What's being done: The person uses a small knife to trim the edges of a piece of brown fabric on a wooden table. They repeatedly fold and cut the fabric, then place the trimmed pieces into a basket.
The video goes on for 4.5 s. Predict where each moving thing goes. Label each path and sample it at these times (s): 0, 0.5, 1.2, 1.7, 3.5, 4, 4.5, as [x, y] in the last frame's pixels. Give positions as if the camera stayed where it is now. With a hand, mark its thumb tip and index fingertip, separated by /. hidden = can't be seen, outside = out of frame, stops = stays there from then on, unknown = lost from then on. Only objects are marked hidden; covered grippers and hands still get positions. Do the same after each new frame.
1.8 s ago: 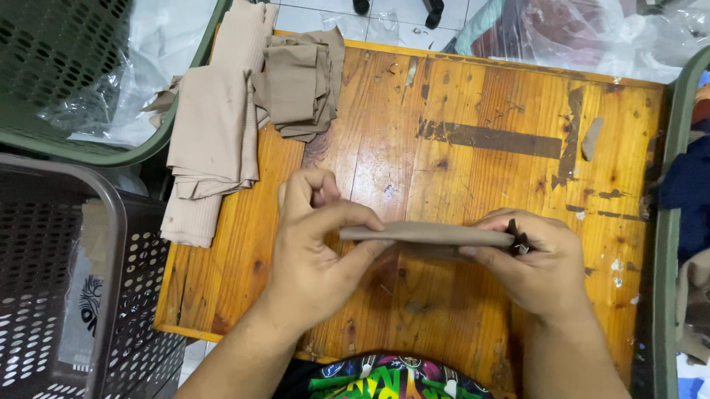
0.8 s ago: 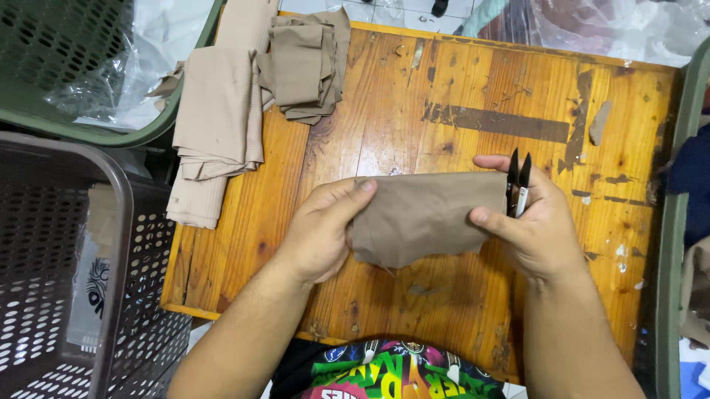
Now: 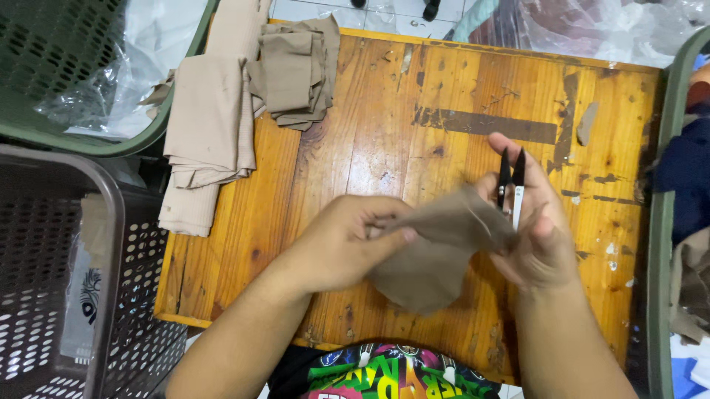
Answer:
black thread snips: [510, 188] [522, 218] [500, 193] [408, 92] [693, 298] outside outside
small brown fabric piece: [435, 246] [442, 252] [411, 218] [347, 144] [299, 77] stops
left hand: [417, 236]/[428, 233] [392, 230]/[414, 222] [376, 234]/[383, 219] [309, 171]/[309, 156] [636, 71]/[645, 74] [514, 336]/[552, 348] [493, 295]/[495, 230]
right hand: [542, 226]/[493, 138] [481, 231]/[491, 218] [446, 210]/[466, 165] [364, 115]/[375, 83] [652, 270]/[660, 247] outside outside

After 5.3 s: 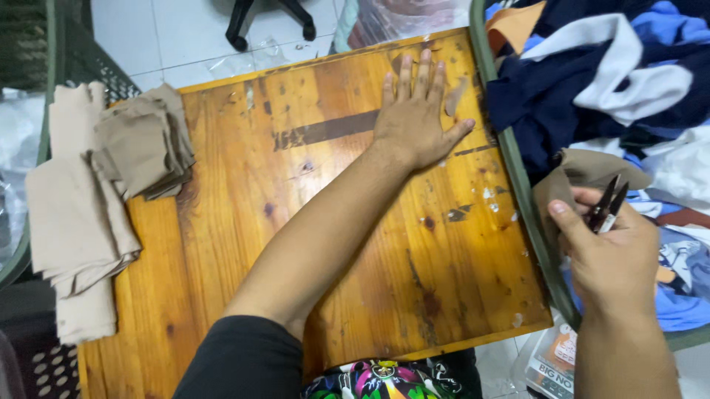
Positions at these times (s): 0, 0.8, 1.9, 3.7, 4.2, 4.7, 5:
black thread snips: [607, 207] [609, 213] [578, 211] [688, 191] [598, 185] [511, 179] [448, 174]
large curved brown fabric piece: [588, 175] [599, 173] [598, 183] [570, 179] [618, 172] [618, 121] [340, 193]
brown fabric offcut: hidden hidden hidden [568, 234] [468, 212] [518, 268] [475, 260]
tiny brown fabric scrap: [455, 98] [454, 70] stops
left hand: [472, 120]/[440, 63] [486, 255]/[521, 222] [531, 196]/[528, 190] [489, 179]/[480, 192] [432, 164]/[433, 174] [522, 264]/[513, 220] [390, 227]/[391, 208]
right hand: [557, 202]/[570, 192] [560, 204]/[573, 193] [536, 211]/[534, 200] [631, 188]/[628, 173] outside outside [423, 171]/[428, 109]

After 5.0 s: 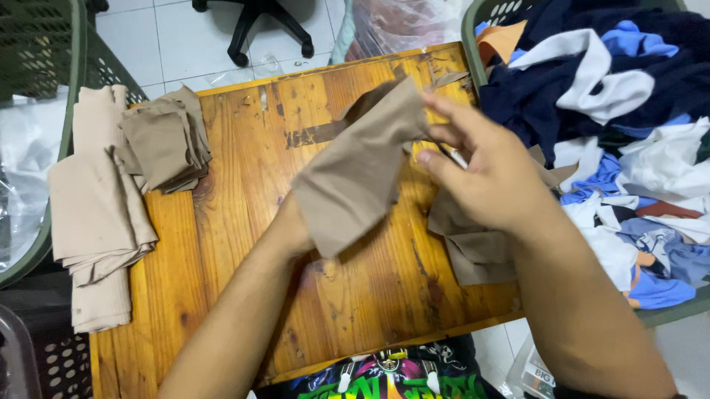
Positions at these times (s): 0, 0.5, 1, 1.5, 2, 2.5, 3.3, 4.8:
black thread snips: [453, 153] [568, 193] [461, 189] [331, 184] [309, 173] [360, 113] [308, 178] [298, 187]
large curved brown fabric piece: [357, 172] [314, 180] [319, 202] [295, 219] [280, 228] [316, 200] [298, 206] [295, 199]
brown fabric offcut: [475, 238] [504, 206] [516, 199] [531, 190] stops
left hand: [398, 211]/[398, 194] [322, 196]/[327, 190] [302, 210]/[321, 208] [271, 208]/[268, 216] [251, 194]/[266, 190] [288, 194]/[279, 174] [270, 190]/[270, 175] [288, 194]/[289, 167]
right hand: [431, 150]/[435, 98] [545, 192]/[555, 178] unknown

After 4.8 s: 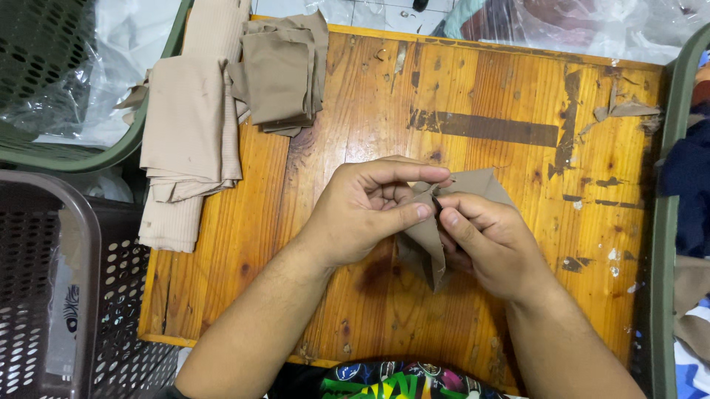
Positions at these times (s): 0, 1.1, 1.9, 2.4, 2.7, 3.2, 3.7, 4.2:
black thread snips: [437, 199] [441, 197] [628, 153] [501, 224] [600, 159] [601, 149] [462, 197] [481, 193]
large curved brown fabric piece: [438, 219] [439, 221] [468, 227] [438, 219] [497, 209] [462, 184] [427, 161] [443, 174]
left hand: [432, 211]/[443, 177] [433, 212]/[444, 174] [431, 204]/[440, 181] [440, 216]/[402, 124] [428, 203]/[439, 195] [417, 189]/[407, 179] [379, 177]/[373, 107] [423, 191]/[427, 134]
right hand: [445, 214]/[445, 239] [454, 206]/[430, 219] [586, 154]/[696, 102] [463, 216]/[465, 208] [565, 171]/[553, 158] [551, 141]/[561, 144] [441, 224]/[453, 190] [454, 196]/[464, 164]

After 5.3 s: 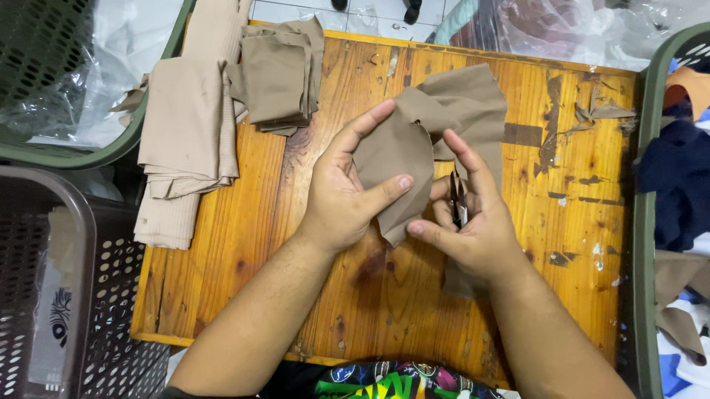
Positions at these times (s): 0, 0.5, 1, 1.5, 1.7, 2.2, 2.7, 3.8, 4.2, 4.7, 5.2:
black thread snips: [458, 199] [445, 223] [464, 209] [441, 215] [440, 214] [438, 214] [436, 216] [427, 212] stops
large curved brown fabric piece: [433, 150] [433, 148] [433, 150] [432, 150] [431, 151] [432, 150] [435, 150] [428, 150] [422, 150] [419, 149] [416, 150]
left hand: [412, 178]/[387, 104] [412, 174]/[398, 139] [418, 208]/[423, 184] [420, 215]/[423, 180] [420, 212]/[423, 177] [417, 211]/[420, 175] [420, 212]/[422, 175] [411, 215]/[418, 174] [404, 215]/[416, 173] stops
right hand: [410, 231]/[452, 137] [409, 258]/[406, 199] [475, 213]/[452, 216] [455, 215]/[435, 241] [452, 214]/[441, 243] [448, 215]/[445, 246] [440, 211]/[436, 239] [434, 215]/[422, 238] [436, 214]/[424, 239] [432, 213]/[423, 237] [429, 212]/[423, 237]

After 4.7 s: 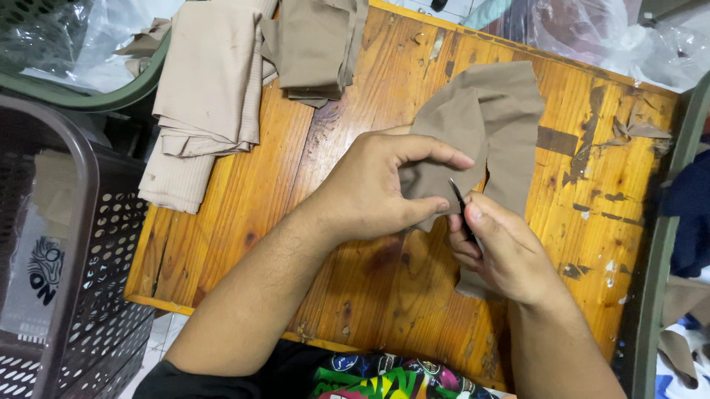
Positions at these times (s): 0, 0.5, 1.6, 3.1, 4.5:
left hand: [441, 206]/[468, 164] [442, 206]/[468, 163] [447, 190]/[461, 157] [439, 191]/[462, 152] [437, 196]/[459, 152]

